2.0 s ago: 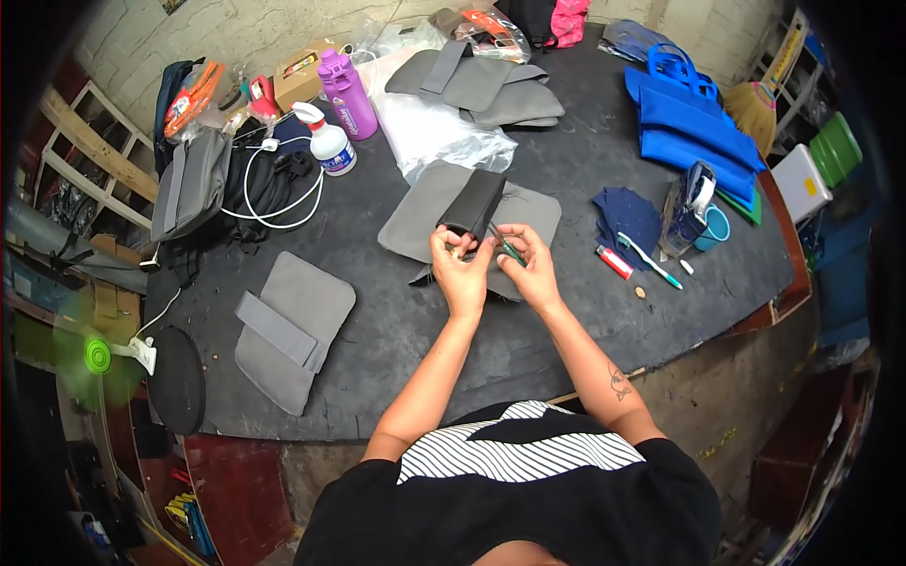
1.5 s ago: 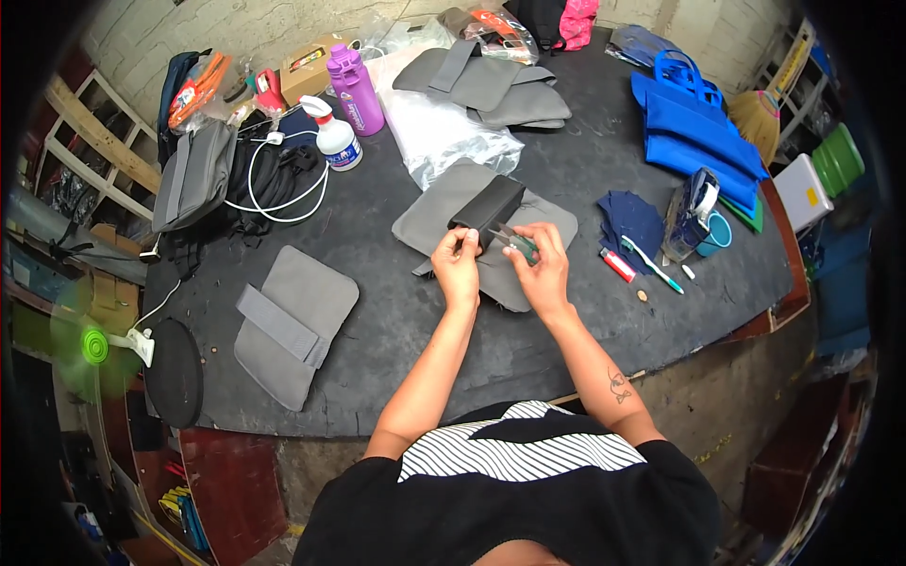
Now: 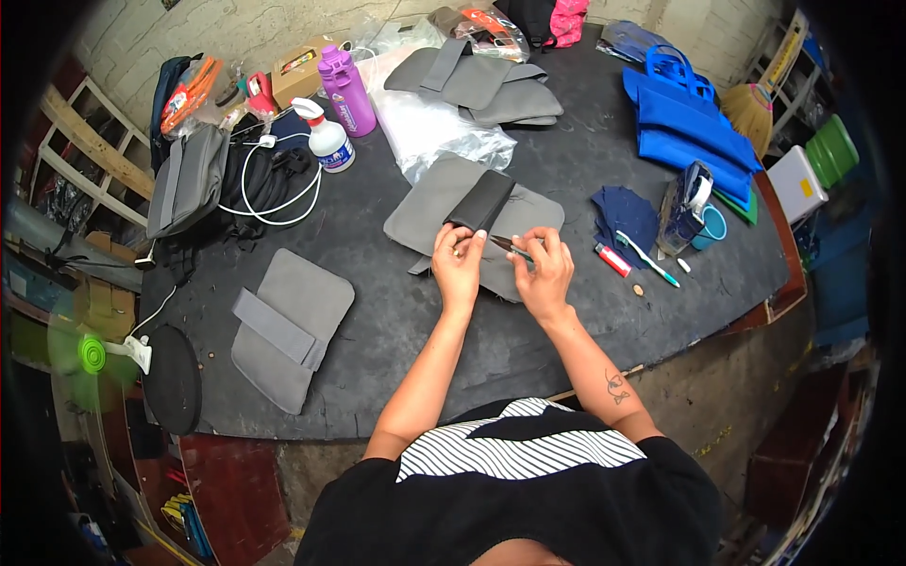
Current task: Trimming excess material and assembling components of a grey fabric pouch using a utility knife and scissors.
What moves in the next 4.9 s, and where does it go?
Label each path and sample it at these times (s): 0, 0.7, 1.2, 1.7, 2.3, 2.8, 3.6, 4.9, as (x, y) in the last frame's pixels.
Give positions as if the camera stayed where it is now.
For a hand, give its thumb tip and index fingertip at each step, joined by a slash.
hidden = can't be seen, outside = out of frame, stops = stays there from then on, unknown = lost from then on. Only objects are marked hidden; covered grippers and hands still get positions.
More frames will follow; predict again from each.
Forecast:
grey fabric panel with black pouch: (476, 216) (484, 221) (485, 222) (487, 226) (495, 220) stops
green thread snips: (512, 248) (502, 247) (496, 247) (517, 267) (528, 250) (518, 262) (518, 262) (489, 263)
left hand: (480, 233)/(472, 235) (471, 236)/(475, 241) (475, 237)/(478, 242) (485, 273)/(478, 257) (492, 250)/(488, 253) (496, 253)/(492, 256) (501, 260)/(497, 252) (468, 257)/(469, 255)
right hand: (515, 255)/(520, 243) (508, 254)/(510, 243) (505, 248)/(507, 241) (509, 265)/(509, 248) (518, 251)/(517, 240) (530, 270)/(528, 258) (529, 271)/(528, 262) (498, 265)/(497, 252)

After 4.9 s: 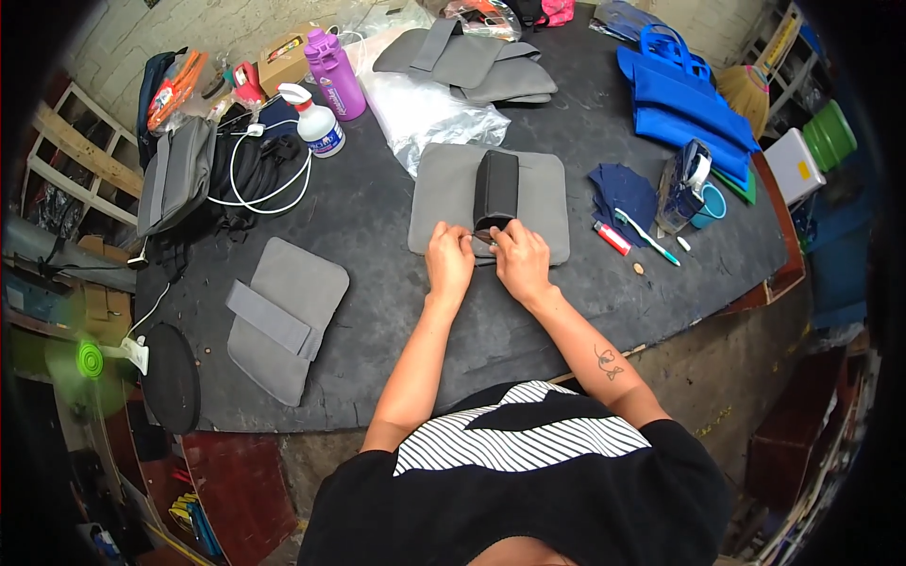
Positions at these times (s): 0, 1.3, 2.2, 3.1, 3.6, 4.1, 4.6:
grey fabric panel with black pouch: (490, 200) (483, 198) (485, 200) (491, 203) (493, 200) (493, 182) (499, 124)
green thread snips: (487, 243) (496, 217) (503, 246) (532, 228) (573, 268) stops
red lighter: (612, 238) (612, 238) (612, 238) (612, 238) (608, 233) (511, 219) (514, 202)
left hand: (465, 238)/(466, 235) (477, 242)/(478, 239) (474, 237)/(475, 238) (477, 234)/(478, 234) (574, 287)/(567, 260) (458, 181)/(471, 191) (449, 152)/(489, 145)
right hand: (496, 245)/(494, 232) (504, 226)/(489, 200) (503, 256)/(510, 244) (530, 244)/(538, 232) (595, 238)/(608, 221) (505, 227)/(507, 211) (491, 195)/(502, 191)

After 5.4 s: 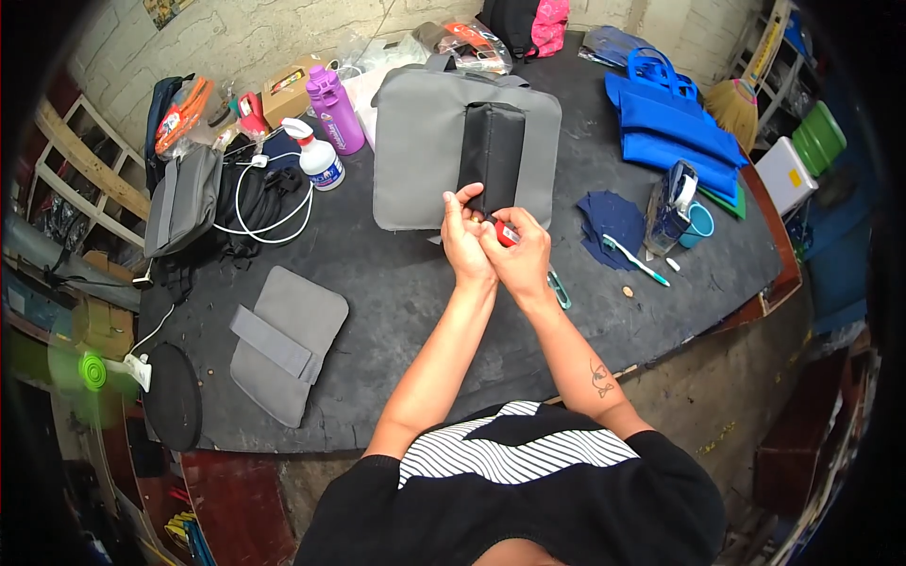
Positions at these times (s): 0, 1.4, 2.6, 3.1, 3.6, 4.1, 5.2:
grey fabric panel with black pouch: (473, 151) (473, 188) (494, 190) (495, 177) (486, 175) (474, 183) (471, 278)
red lighter: (505, 233) (506, 238) (511, 245) (514, 242) (519, 246) (499, 250) (543, 273)
left hand: (442, 195)/(478, 188) (469, 228)/(463, 187) (475, 242)/(472, 194) (475, 237)/(475, 188) (480, 223)/(462, 183) (457, 201)/(429, 189) (442, 271)/(424, 295)
right hand: (484, 227)/(496, 220) (489, 230)/(503, 224) (495, 236)/(505, 230) (495, 234)/(507, 225) (495, 236)/(504, 231) (480, 249)/(497, 242) (526, 280)/(536, 276)

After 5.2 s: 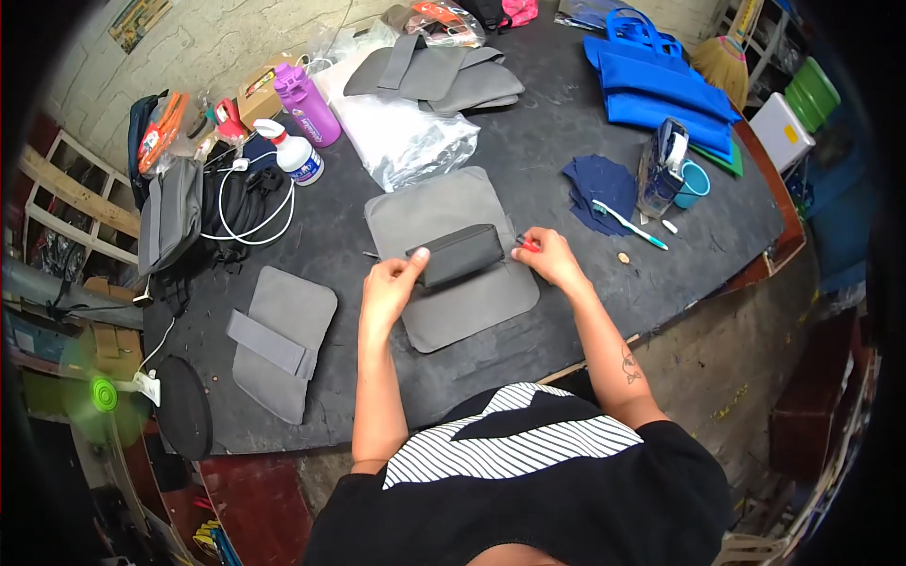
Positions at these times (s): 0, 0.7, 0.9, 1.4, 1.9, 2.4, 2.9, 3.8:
grey fabric panel with black pouch: (453, 258) (451, 256) (454, 249) (456, 252) (454, 245) (452, 242) (454, 262) (421, 252)
red lighter: (529, 245) (580, 231) stops
left hand: (425, 253)/(410, 279) (411, 271)/(413, 248) (374, 272)/(397, 258) (403, 321)/(440, 263) (424, 269)/(459, 248) (396, 285)/(434, 240) (444, 268)/(451, 246) (365, 217)/(401, 204)
right hand: (514, 254)/(526, 249) (523, 239)/(534, 219) (506, 250)/(509, 232) (521, 230)/(526, 210) (513, 209)/(519, 191) (504, 193)/(506, 176) (487, 232)/(501, 227) (474, 287)/(470, 255)

